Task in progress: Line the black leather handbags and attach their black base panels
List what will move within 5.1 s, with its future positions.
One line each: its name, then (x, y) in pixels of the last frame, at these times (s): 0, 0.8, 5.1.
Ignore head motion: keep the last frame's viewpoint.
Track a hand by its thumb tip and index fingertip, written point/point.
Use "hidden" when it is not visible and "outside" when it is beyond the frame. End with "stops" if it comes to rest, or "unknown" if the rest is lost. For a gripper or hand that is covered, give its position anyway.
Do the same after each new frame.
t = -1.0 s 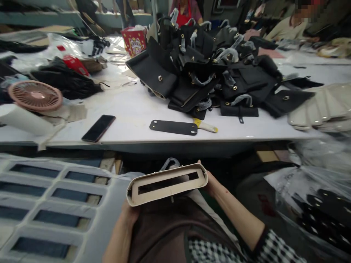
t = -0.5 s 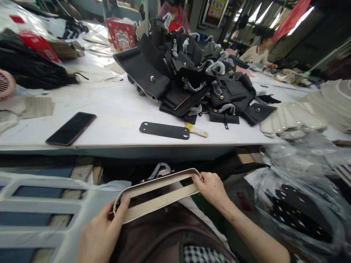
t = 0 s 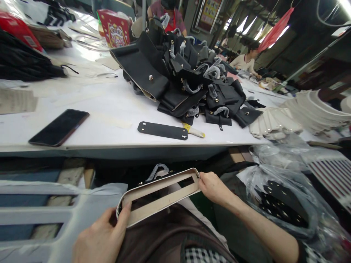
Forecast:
black handbag with beige interior: (161, 196) (159, 196) (162, 182)
left hand: (124, 214)/(124, 213) (124, 211)/(116, 231) unknown
right hand: (201, 179)/(202, 186) (192, 178)/(200, 186) outside/(3, 187)

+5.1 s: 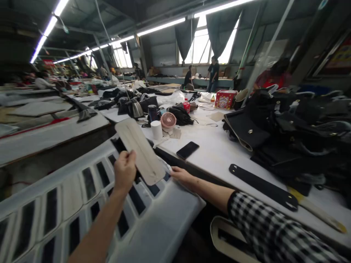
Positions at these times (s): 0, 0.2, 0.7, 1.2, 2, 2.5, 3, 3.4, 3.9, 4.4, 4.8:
black handbag with beige interior: (233, 243) (233, 243) (233, 243) (233, 243) (233, 251) (232, 261) outside outside outside outside outside
black lining insert with beige base: hidden (158, 165) (217, 166) (277, 213) (277, 251) (266, 256) (267, 258) (271, 262) (267, 259) (272, 262) (271, 262)
right hand: (171, 170)/(170, 171) (182, 157)/(178, 163) (226, 196)/(226, 165) (287, 257)/(301, 213) outside/(277, 239) outside/(259, 248) outside/(244, 243) (234, 253)/(228, 245) (230, 251)/(221, 237) (232, 251)/(223, 244) (231, 249)/(223, 244)

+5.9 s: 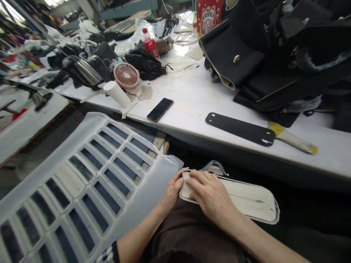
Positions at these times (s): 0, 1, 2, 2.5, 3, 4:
black handbag with beige interior: (222, 203) (226, 204) (226, 203) (220, 202) (216, 202) (212, 198)
black lining insert with beige base: (228, 196) (225, 197) (225, 197) (219, 196) (217, 195) (212, 192)
left hand: (183, 179)/(188, 170) (188, 178)/(190, 160) (285, 238)/(285, 219) (283, 235)/(276, 217) (277, 236)/(272, 218) (263, 213)/(271, 207)
right hand: (193, 192)/(187, 184) (277, 187)/(269, 182) unknown

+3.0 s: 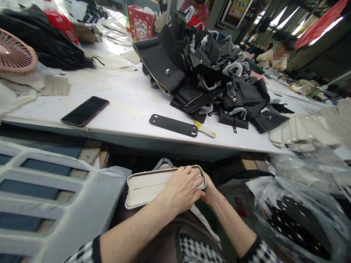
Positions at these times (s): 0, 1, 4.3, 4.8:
black handbag with beige interior: (166, 193) (162, 191) (172, 188) (173, 195)
black lining insert with beige base: (166, 186) (161, 185) (172, 184) (173, 189)
left hand: (205, 193)/(201, 183) (196, 182)/(200, 176) (199, 185)/(192, 174) (189, 192)/(187, 182)
right hand: (196, 166)/(187, 171) (197, 170)/(190, 171) (156, 147)/(154, 159) (141, 167)/(140, 176)

